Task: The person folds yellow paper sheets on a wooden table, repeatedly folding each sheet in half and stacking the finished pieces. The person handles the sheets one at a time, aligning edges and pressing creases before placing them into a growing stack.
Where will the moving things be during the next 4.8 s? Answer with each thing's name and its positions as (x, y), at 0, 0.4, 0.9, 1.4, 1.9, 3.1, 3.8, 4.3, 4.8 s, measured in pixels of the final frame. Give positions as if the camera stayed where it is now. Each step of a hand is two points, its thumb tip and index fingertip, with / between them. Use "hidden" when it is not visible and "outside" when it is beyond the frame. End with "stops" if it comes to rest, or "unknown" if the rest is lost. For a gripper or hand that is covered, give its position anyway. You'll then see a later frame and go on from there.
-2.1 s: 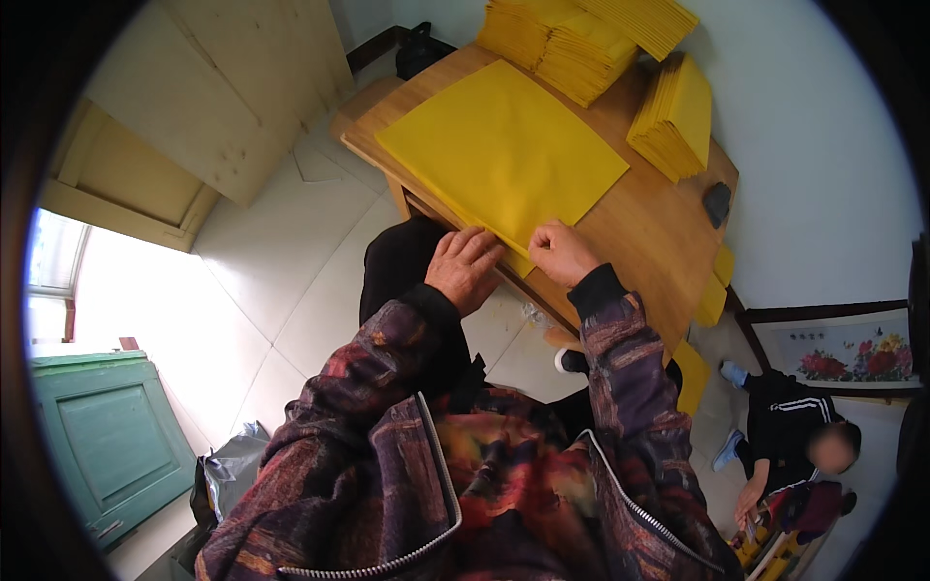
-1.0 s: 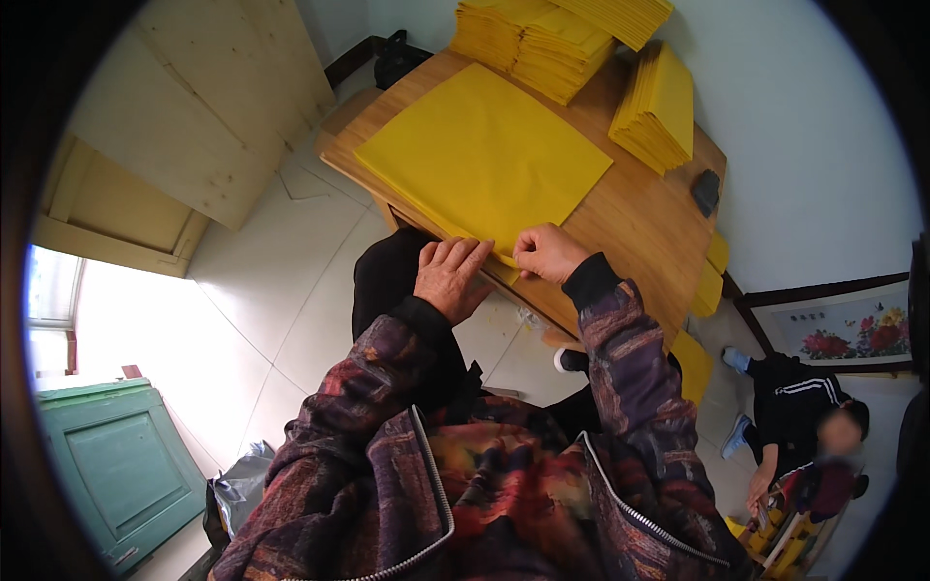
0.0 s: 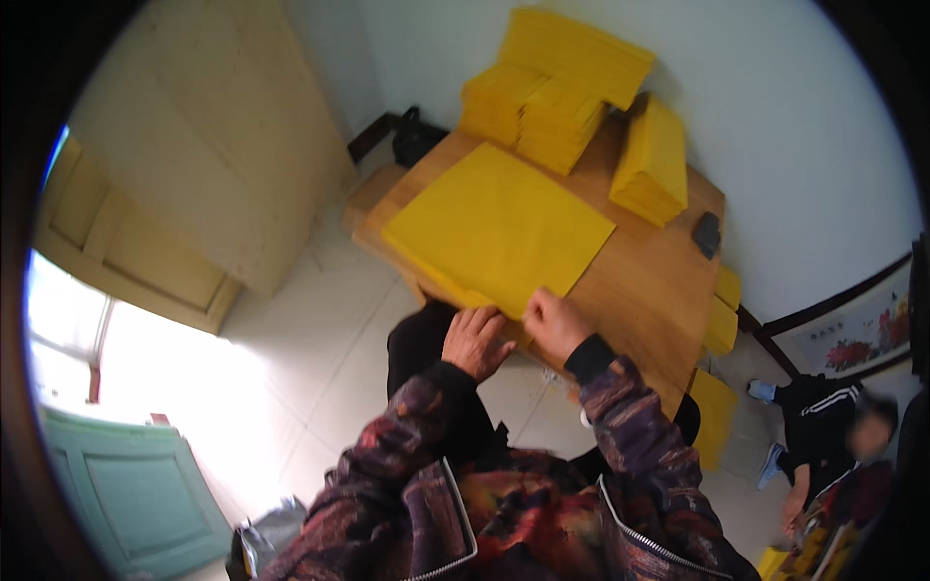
bundle of yellow paper sheets: (498, 228) (523, 225) (594, 302) (610, 321) (618, 316) (615, 313) (608, 296) (628, 310) (625, 290)
left hand: (508, 345)/(503, 320) (490, 296)/(493, 276) (459, 268)/(460, 230) (494, 305)/(509, 266) (544, 357)/(547, 355) (569, 376)/(565, 348) (570, 348)/(570, 331) (555, 382)/(583, 334) (499, 323)/(495, 321)
right hand: (527, 311)/(535, 308) (540, 308)/(539, 305) (648, 393)/(646, 390) (643, 411)/(646, 407) (638, 401)/(639, 394) (594, 385)/(603, 371) (623, 358)/(626, 350) (635, 392)/(636, 390) (609, 372)/(614, 364)

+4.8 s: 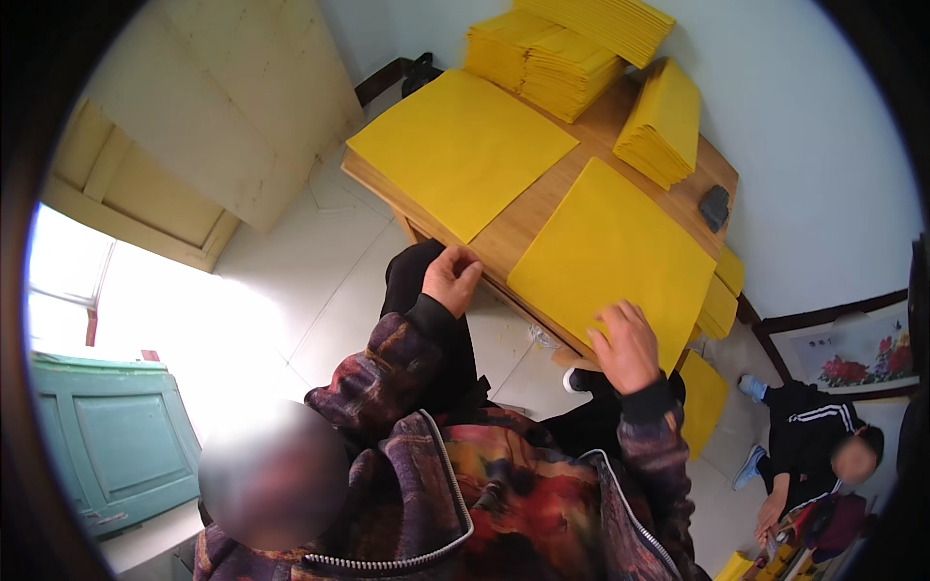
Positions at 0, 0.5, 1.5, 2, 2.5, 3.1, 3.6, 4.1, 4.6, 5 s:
single yellow paper sheet: (462, 148) (462, 148) (461, 149) (456, 145) (458, 129) (595, 244) (589, 289) (581, 286) (626, 263) (616, 268)
left hand: (483, 264)/(479, 263) (459, 260)/(456, 256) (469, 251)/(465, 233) (467, 241)/(464, 224) (469, 233)/(457, 206) (455, 224)/(446, 197) (450, 278)/(444, 263) (476, 291)/(480, 280) (524, 236)/(529, 218) (512, 244)/(513, 227)
right hand: (592, 331)/(599, 322) (478, 239)/(482, 231) (493, 226)/(498, 228) (494, 214)/(500, 214) (494, 182)/(495, 177) (656, 336)/(659, 333) (649, 368)/(654, 365) (655, 365)/(660, 363) (672, 369)/(677, 366) (647, 374)/(655, 369)

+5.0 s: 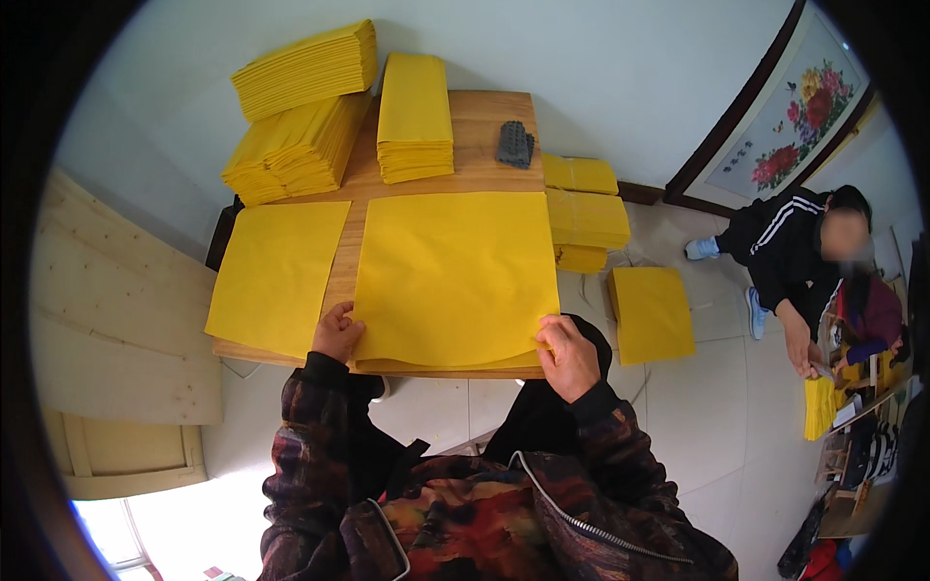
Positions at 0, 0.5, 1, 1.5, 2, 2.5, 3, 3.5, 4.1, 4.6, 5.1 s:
bundle of yellow paper sheets: (450, 247) (450, 247) (450, 247) (450, 247) (456, 276) (452, 285) (450, 284) (448, 292) (439, 300) (436, 308) (440, 320)
left hand: (361, 323)/(357, 307) (361, 324)/(353, 306) (363, 323)/(353, 304) (366, 326)/(353, 306) (447, 385)/(444, 345) (426, 371)/(432, 362) (469, 371)/(456, 350) (449, 371)/(441, 344) (442, 376)/(438, 352) (436, 378)/(436, 348) (433, 372)/(438, 353)
right hand: (543, 347)/(545, 339) (547, 351)/(546, 342) (546, 353)/(546, 343) (549, 362)/(546, 343) (505, 381)/(502, 355) (501, 369)/(500, 364) (473, 360)/(480, 343) (466, 371)/(468, 348) (474, 359)/(475, 340) (478, 353)/(476, 332) (484, 362)/(482, 339)

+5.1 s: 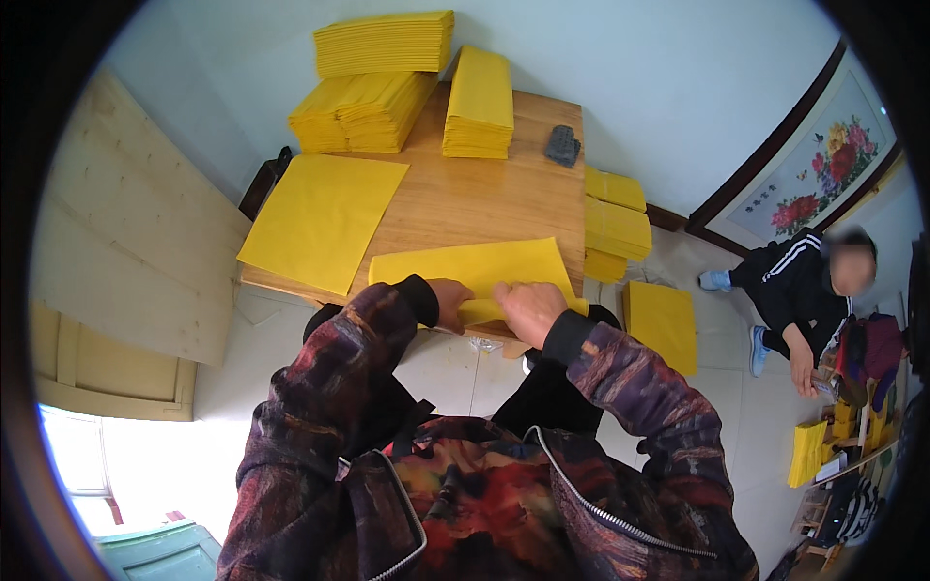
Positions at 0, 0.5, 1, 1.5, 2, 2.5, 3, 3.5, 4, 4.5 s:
bundle of yellow paper sheets: (474, 285) (471, 315) (456, 327) (446, 306) (420, 305) (417, 162) (468, 188) (454, 199) (413, 272) (431, 290)
left hand: (459, 330)/(466, 314) (457, 338)/(465, 310) (453, 336)/(458, 311) (454, 328)/(454, 310) (445, 321)/(454, 310) (477, 236)/(466, 186) (500, 260)/(493, 248) (484, 256)/(484, 240) (403, 257)/(420, 239) (413, 264)/(429, 255)
right hand: (509, 327)/(511, 306) (512, 341)/(512, 318) (502, 359)/(496, 336) (505, 348)/(504, 328) (491, 351)/(492, 322) (453, 275)/(458, 242) (451, 272)/(454, 240) (453, 324)/(455, 308) (442, 370)/(447, 345) (463, 318)/(459, 325)

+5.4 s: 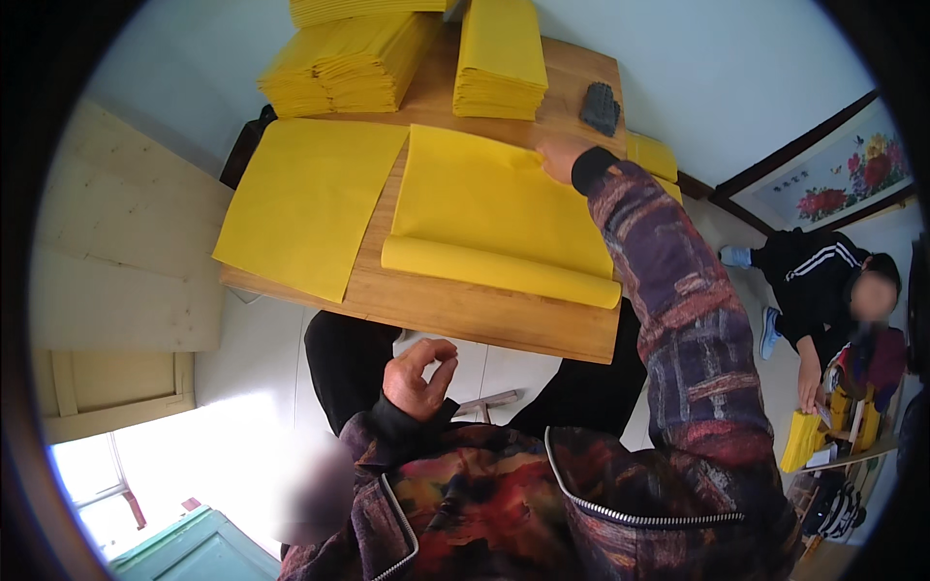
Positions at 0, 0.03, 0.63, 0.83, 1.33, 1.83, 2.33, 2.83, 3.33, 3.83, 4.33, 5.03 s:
bundle of yellow paper sheets: (501, 218) (499, 218) (496, 236) (502, 229) (507, 231) (506, 233) (505, 230) (502, 231) (504, 229) (503, 240) (501, 240) (511, 237)
left hand: (452, 364)/(451, 348) (448, 361)/(447, 346) (424, 321)/(426, 306) (396, 287)/(388, 248) (382, 255)/(373, 229) (391, 261)/(384, 231) (421, 317)/(407, 276) (422, 316)/(414, 287) (444, 337)/(450, 293) (407, 328)/(419, 314) (397, 320)/(404, 308) (393, 263)/(396, 255)
right hand: (548, 163)/(544, 162) (549, 159)/(544, 158) (545, 142)/(538, 133) (564, 145)/(563, 120) (617, 263)/(613, 242) (609, 265)/(608, 245) (570, 296)/(575, 265) (546, 311)/(542, 300) (529, 343)/(532, 299) (568, 354)/(569, 306) (586, 356)/(586, 311) (604, 285)/(608, 285)

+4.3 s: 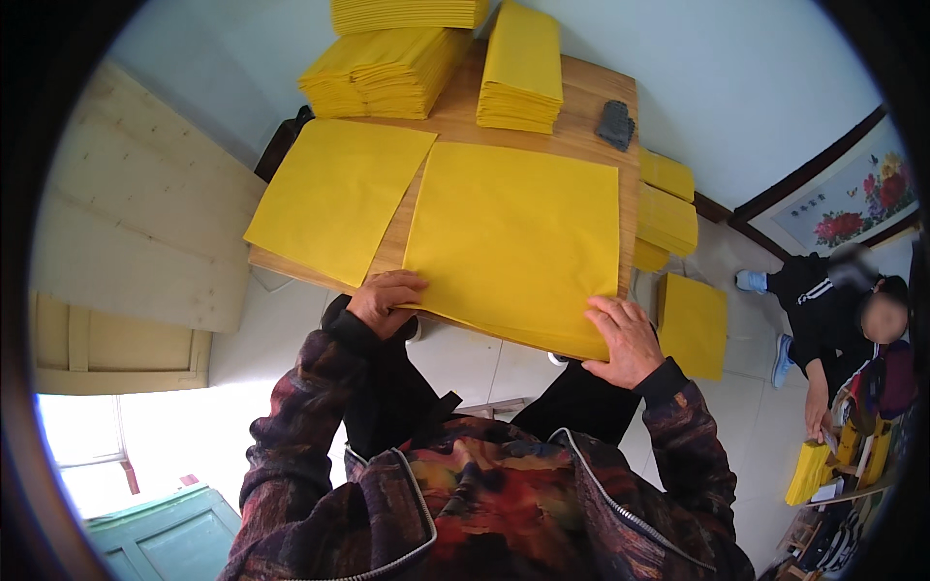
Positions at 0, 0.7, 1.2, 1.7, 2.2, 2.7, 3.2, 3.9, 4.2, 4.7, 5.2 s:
left hand: (410, 311)/(418, 299) (412, 258)/(416, 251) (415, 244)/(398, 245) (418, 236)/(405, 235) (419, 238)/(406, 233) (424, 234)/(410, 218) (553, 259)/(556, 233) (461, 257)/(444, 218) unknown
right hand: (589, 360)/(591, 315) (610, 291)/(614, 292) (610, 283)/(617, 297) (613, 276)/(619, 290) (611, 276)/(618, 286) (616, 273)/(625, 265) (611, 265)/(612, 253) (466, 287)/(476, 250) (551, 288)/(579, 247) (468, 283)/(479, 241) (526, 278)/(546, 236)

